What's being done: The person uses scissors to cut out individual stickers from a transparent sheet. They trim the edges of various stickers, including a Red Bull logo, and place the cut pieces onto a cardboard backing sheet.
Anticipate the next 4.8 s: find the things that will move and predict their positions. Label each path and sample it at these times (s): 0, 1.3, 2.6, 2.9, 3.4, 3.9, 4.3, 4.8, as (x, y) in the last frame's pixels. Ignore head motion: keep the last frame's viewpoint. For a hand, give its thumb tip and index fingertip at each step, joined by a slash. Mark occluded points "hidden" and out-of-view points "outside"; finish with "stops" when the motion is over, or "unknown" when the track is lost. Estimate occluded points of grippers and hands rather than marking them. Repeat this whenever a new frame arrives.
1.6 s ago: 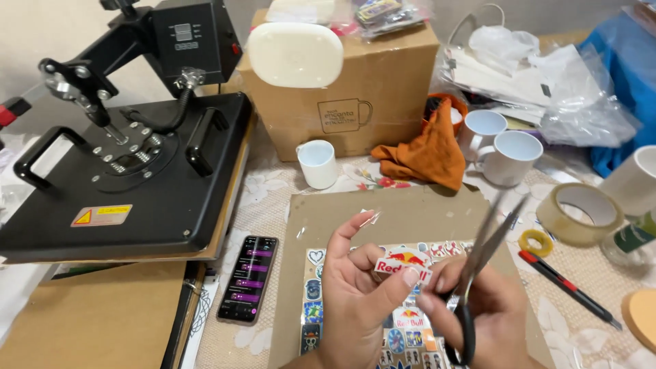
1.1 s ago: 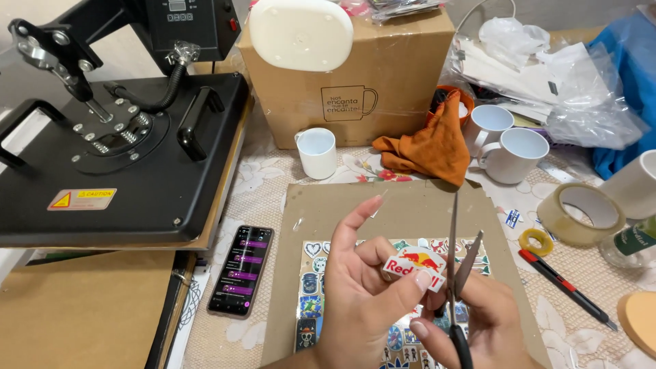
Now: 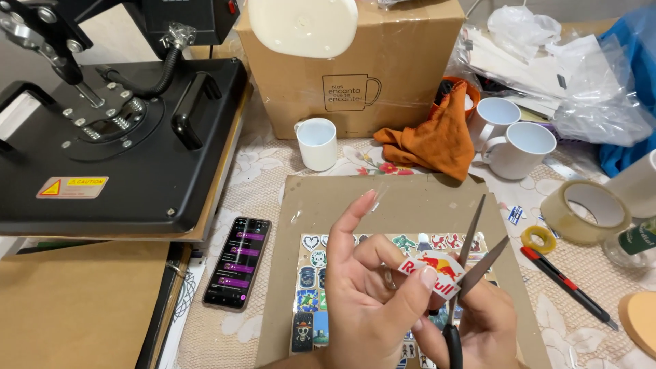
black-handled scissors: (454, 297) (454, 291) (450, 286) stops
larger Red Bull sticker: (433, 274) (429, 267) (422, 264) (420, 264) (414, 263) stops
small strip of clear tape: (376, 197) (385, 183) (382, 179) (384, 177) (380, 169) stops
left hand: (428, 270)/(372, 195) (425, 266)/(379, 189) (421, 259)/(379, 185) (421, 259)/(380, 183) (412, 259)/(377, 176) (413, 261)/(379, 175) stops
right hand: (409, 313)/(420, 286) (411, 304)/(427, 307) (406, 314)/(431, 318) (406, 311)/(436, 320) (413, 323)/(442, 327) (412, 325)/(445, 325) (413, 321)/(445, 326) (424, 321)/(451, 328)

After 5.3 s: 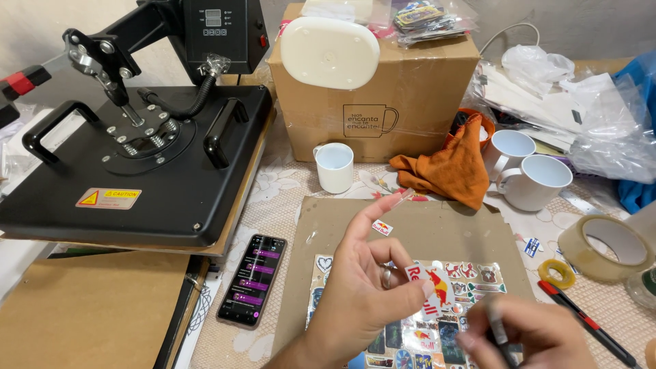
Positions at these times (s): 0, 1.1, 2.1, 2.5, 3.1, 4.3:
black-handled scissors: (494, 320) (467, 304) (460, 302) (463, 303) (458, 305) (520, 296)
larger Red Bull sticker: (430, 287) (426, 279) (432, 278) (432, 278) (423, 273) (448, 297)
small strip of clear tape: (405, 196) hidden (402, 213) (405, 210) (403, 195) (418, 194)
left hand: (432, 285)/(401, 196) (443, 280)/(397, 218) (445, 282)/(401, 216) (444, 282)/(403, 216) (438, 284)/(400, 197) (456, 301)/(412, 197)
right hand: (464, 329)/(489, 341) (425, 324)/(451, 327) (419, 322)/(439, 327) (421, 323)/(448, 334) (428, 333)/(447, 341) (460, 322)/(493, 329)

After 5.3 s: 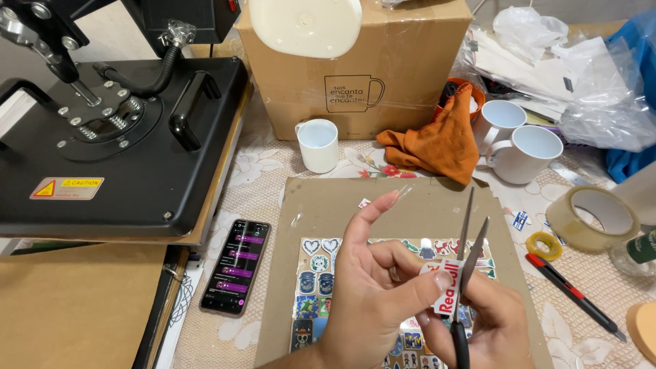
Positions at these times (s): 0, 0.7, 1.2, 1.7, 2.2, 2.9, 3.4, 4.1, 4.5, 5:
larger Red Bull sticker: (442, 286) (433, 285) (422, 264) (428, 273) (434, 276) (420, 262) (411, 259) (411, 267) (409, 266) (409, 252)
small strip of clear tape: (403, 192) (402, 188) (390, 180) (396, 186) (401, 192) (392, 183) (388, 181) (397, 184) (394, 182) (388, 178)
left hand: (446, 277)/(400, 197) (437, 275)/(397, 192) (429, 262)/(387, 186) (434, 266)/(393, 191) (439, 271)/(398, 197) (431, 262)/(389, 190) (427, 260)/(384, 187) (433, 274)/(399, 184) (432, 270)/(397, 181) (429, 263)/(388, 177)
right hand: (419, 310)/(422, 290) (424, 311)/(435, 313) (423, 315)/(439, 319) (419, 313)/(443, 321) (422, 312)/(442, 319) (428, 314)/(441, 320) (426, 320)/(439, 330) (424, 325)/(437, 329) (427, 323)/(443, 330) (432, 323)/(443, 331)

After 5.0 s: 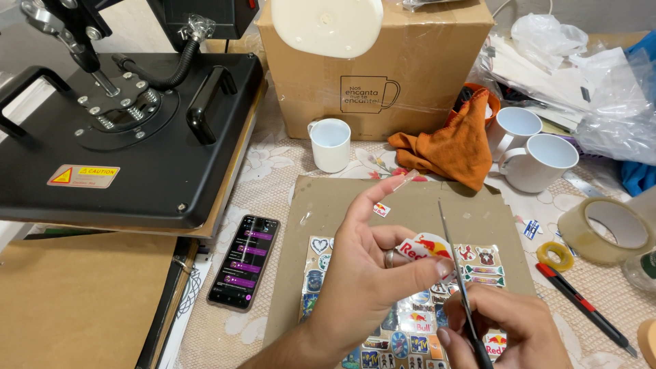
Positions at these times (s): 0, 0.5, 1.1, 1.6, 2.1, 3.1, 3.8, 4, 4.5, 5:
black-handled scissors: (464, 295) (508, 297) (527, 263) (548, 268) (509, 279) (475, 294) (461, 297) (460, 296) (518, 309) (641, 328)
larger Red Bull sticker: (425, 253) (432, 258) (482, 272) (454, 276) (448, 264) (447, 264) (440, 254) (441, 254) (418, 247) (379, 244)
small strip of clear tape: (407, 178) (403, 173) (441, 183) (430, 184) (415, 193) (414, 195) (399, 183) (399, 184) (394, 183) hidden
left hand: (447, 265)/(406, 178) (447, 257)/(402, 175) (463, 288)/(431, 188) (459, 284)/(428, 188) (459, 272)/(413, 197) (451, 271)/(407, 200) (443, 263)/(399, 186) (442, 262)/(399, 187) (419, 254)/(389, 188) (340, 238)/(358, 211)
right hand: (443, 326)/(454, 335) (452, 324)/(469, 326) (500, 287)/(509, 287) (490, 301)/(510, 294) (452, 304)/(475, 303) (426, 315)/(452, 321) (424, 320)/(439, 322) (423, 321)/(439, 323) (471, 340)/(488, 333) (622, 347)/(644, 341)

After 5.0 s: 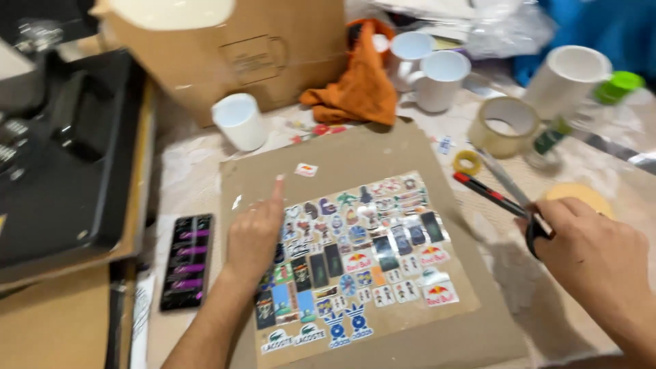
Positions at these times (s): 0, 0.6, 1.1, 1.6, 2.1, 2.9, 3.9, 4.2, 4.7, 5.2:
black-handled scissors: (525, 203) (502, 235) (516, 232) (422, 286) (394, 296) (386, 282) (442, 224) stops
larger Red Bull sticker: (291, 204) (286, 210) (286, 210) (286, 210) (286, 210) (286, 210) (277, 205) (277, 203) (270, 227) (252, 228)
left hand: (271, 210)/(278, 179) (462, 272)/(432, 201) (382, 217)/(363, 179) (357, 256)/(369, 241) (351, 260)/(364, 255) (342, 261)/(330, 255) (221, 263)/(189, 244) (234, 266)/(205, 245) (256, 263)/(239, 253) (265, 263)/(252, 250)
right hand: (519, 223)/(536, 213) (491, 236)/(521, 202) (492, 261)/(511, 229) (385, 312)/(409, 301) (366, 328)/(385, 320) (399, 274)/(394, 271) (286, 220)/(290, 213) (283, 212)/(295, 208) (275, 219)/(276, 231) (262, 224)/(261, 224)

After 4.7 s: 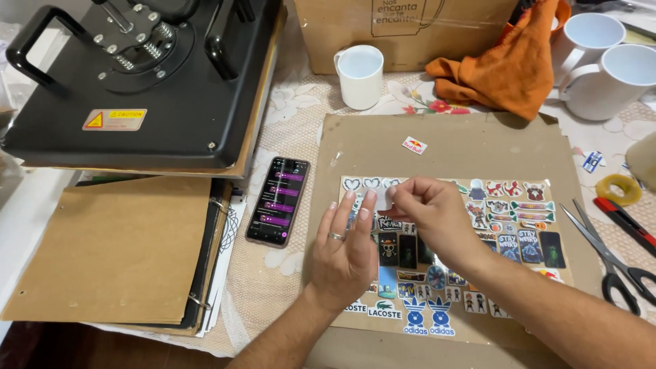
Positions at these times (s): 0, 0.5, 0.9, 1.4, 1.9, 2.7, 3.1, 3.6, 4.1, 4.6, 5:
black-handled scissors: (607, 256) (607, 256) (607, 256) (607, 256) (607, 256) (607, 256) (607, 256) (607, 256) (607, 256) (607, 256) (620, 260)
larger Red Bull sticker: (386, 196) (375, 192) (419, 210) (542, 279) (513, 300) (473, 334) (475, 333) (473, 328) stops
left hand: (361, 227)/(366, 214) (369, 231)/(375, 214) (407, 247)/(359, 196) (530, 306)/(552, 290) (491, 302)/(525, 280) (463, 325)/(466, 262) (435, 323)/(459, 288) (441, 341)/(472, 319) (470, 364)/(495, 336) (411, 196)/(430, 156) (405, 157)/(419, 116)
right hand: (390, 189)/(387, 201) (382, 191)/(378, 190) (422, 209)/(410, 190) (543, 277)/(506, 252) (513, 296)/(477, 285) (487, 335)/(478, 338) (486, 329)/(500, 355) (479, 326)/(501, 356) (486, 340)/(491, 345) (593, 254)/(600, 249) (631, 288)/(628, 263)

